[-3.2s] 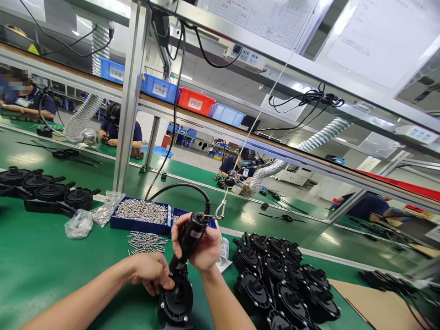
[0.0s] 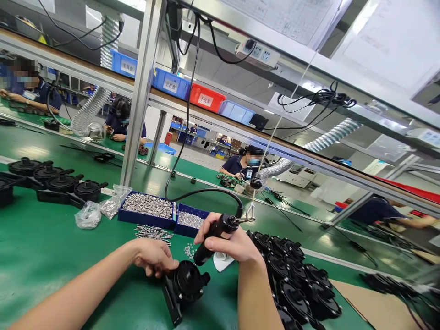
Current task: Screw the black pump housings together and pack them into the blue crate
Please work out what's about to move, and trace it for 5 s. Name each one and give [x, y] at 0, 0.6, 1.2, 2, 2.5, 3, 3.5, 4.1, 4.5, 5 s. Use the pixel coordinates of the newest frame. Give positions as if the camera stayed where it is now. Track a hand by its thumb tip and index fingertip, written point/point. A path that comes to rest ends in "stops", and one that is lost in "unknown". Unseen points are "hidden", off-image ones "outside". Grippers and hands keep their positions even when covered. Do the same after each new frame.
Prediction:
black electric screwdriver: [216, 237] [214, 233] [208, 232] [207, 229] [204, 230] [202, 233] [203, 234] [220, 235] [221, 235] [218, 232]
black pump housing: [186, 283] [191, 282] [191, 283] [191, 281] [191, 283] [189, 285] [190, 286] [203, 287] [205, 288] [205, 284]
left hand: [181, 273]/[167, 272] [179, 287]/[169, 270] [181, 285]/[172, 267] [183, 284]/[171, 266] [183, 284]/[169, 268] [181, 286]/[171, 268] [181, 289]/[173, 269] [173, 255]/[187, 251] [176, 251]/[178, 256] [188, 274]/[178, 278]
right hand: [205, 245]/[204, 233] [203, 239]/[204, 231] [194, 225]/[198, 223] [193, 221]/[196, 221] [190, 225]/[192, 226] [189, 233]/[196, 226] [192, 239]/[198, 230] [214, 251]/[215, 236] [208, 242]/[210, 230] [200, 232]/[205, 225]

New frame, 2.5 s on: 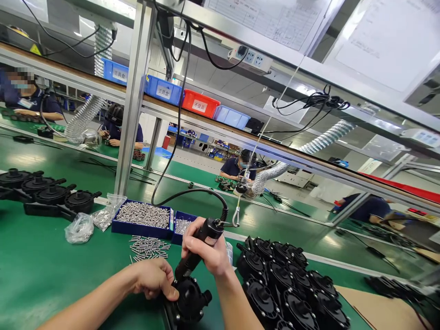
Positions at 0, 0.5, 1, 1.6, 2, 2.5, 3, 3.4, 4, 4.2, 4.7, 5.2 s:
black electric screwdriver: [200, 246] [198, 248] [198, 249] [217, 250] [218, 250] [214, 246] [215, 247] [220, 247] [215, 242] [218, 242] [210, 251] [208, 256]
black pump housing: [188, 303] [185, 304] [187, 305] [199, 314] [201, 313] [201, 308] [201, 310] [199, 306] [201, 309] [199, 308] stops
left hand: [179, 303]/[165, 283] [177, 305]/[168, 284] [177, 310]/[169, 285] [170, 268]/[185, 263] [173, 263]/[176, 268] [186, 290]/[175, 294] [199, 318]/[176, 304] [194, 313]/[178, 297] [191, 305]/[175, 294] stops
right hand: [184, 241]/[187, 240] [184, 249]/[192, 240] [187, 256]/[193, 244] [210, 269]/[211, 252] [204, 259]/[206, 244] [196, 247]/[201, 237] [199, 252]/[202, 239] [216, 263]/[216, 248] [204, 245]/[207, 235] [211, 235]/[215, 230] [199, 252]/[203, 240] [201, 271]/[204, 255]

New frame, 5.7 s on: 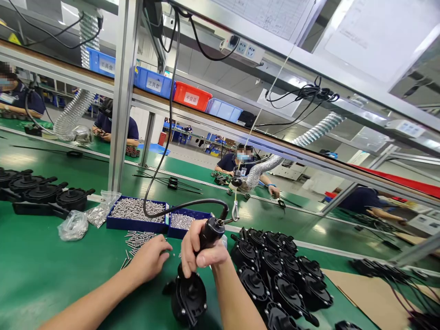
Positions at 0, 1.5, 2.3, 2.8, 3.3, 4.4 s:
black electric screwdriver: [204, 243] [203, 232] [203, 231] [202, 237] [195, 237] [197, 238]
black pump housing: [188, 297] [183, 283] [183, 285] [186, 287] [187, 284] [183, 297]
left hand: [169, 255]/[172, 259] [174, 286]/[164, 283] [175, 294]/[170, 280] [174, 287]/[172, 276] [175, 285]/[173, 276] [175, 291]/[175, 273]
right hand: [198, 265]/[198, 248] [189, 229]/[195, 222] [194, 229]/[197, 223] [192, 234]/[196, 226] [181, 239]/[185, 230] [189, 245]/[193, 237]

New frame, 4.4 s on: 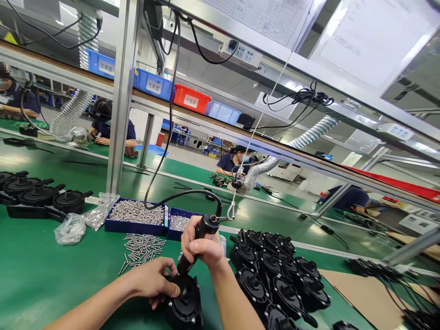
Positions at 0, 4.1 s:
black electric screwdriver: [197, 241] [203, 221]
right hand: [189, 248]/[193, 240] [211, 249]/[212, 242]

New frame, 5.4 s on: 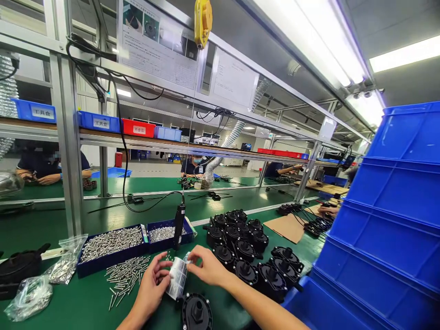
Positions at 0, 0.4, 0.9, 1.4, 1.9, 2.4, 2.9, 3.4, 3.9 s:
left hand: [174, 275]/[168, 255] [174, 271]/[171, 255] [176, 271]/[170, 256] [174, 270]/[169, 258] [173, 269]/[168, 259] [175, 271]/[170, 265] [174, 270]/[170, 266] [176, 272]/[172, 267] [171, 267]/[167, 260]
right hand: [188, 273]/[184, 266] [184, 286]/[185, 254] [182, 268]/[180, 266] [179, 272]/[178, 267] [183, 263]/[180, 257] [184, 261]/[179, 261] [181, 266]/[177, 250] [179, 269]/[175, 248] [179, 270]/[177, 251]

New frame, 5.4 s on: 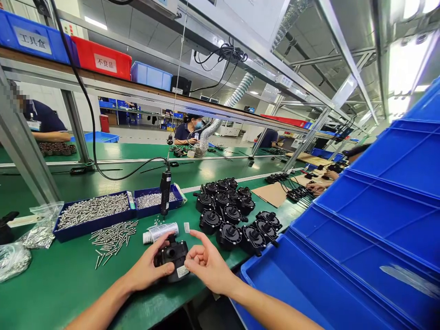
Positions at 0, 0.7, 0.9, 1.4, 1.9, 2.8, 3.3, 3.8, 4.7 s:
black pump housing: [172, 258] [172, 258] [172, 258] [172, 258] [173, 259] [301, 283] [280, 264] stops
black pump housing: [229, 236] [229, 236] [229, 236] [229, 236] [229, 236] [229, 236] [229, 236] [223, 248] [179, 264]
small silver label sticker: [186, 227] [187, 228] [187, 228] [187, 227] [184, 222] hidden hidden hidden [187, 277]
right hand: [183, 264]/[187, 233] [185, 265]/[186, 234] [185, 266]/[186, 234] [185, 266]/[187, 233] [174, 280]/[186, 225] [287, 280]/[317, 283] [277, 257]/[295, 248] [219, 259]/[230, 221] [189, 268]/[195, 280]

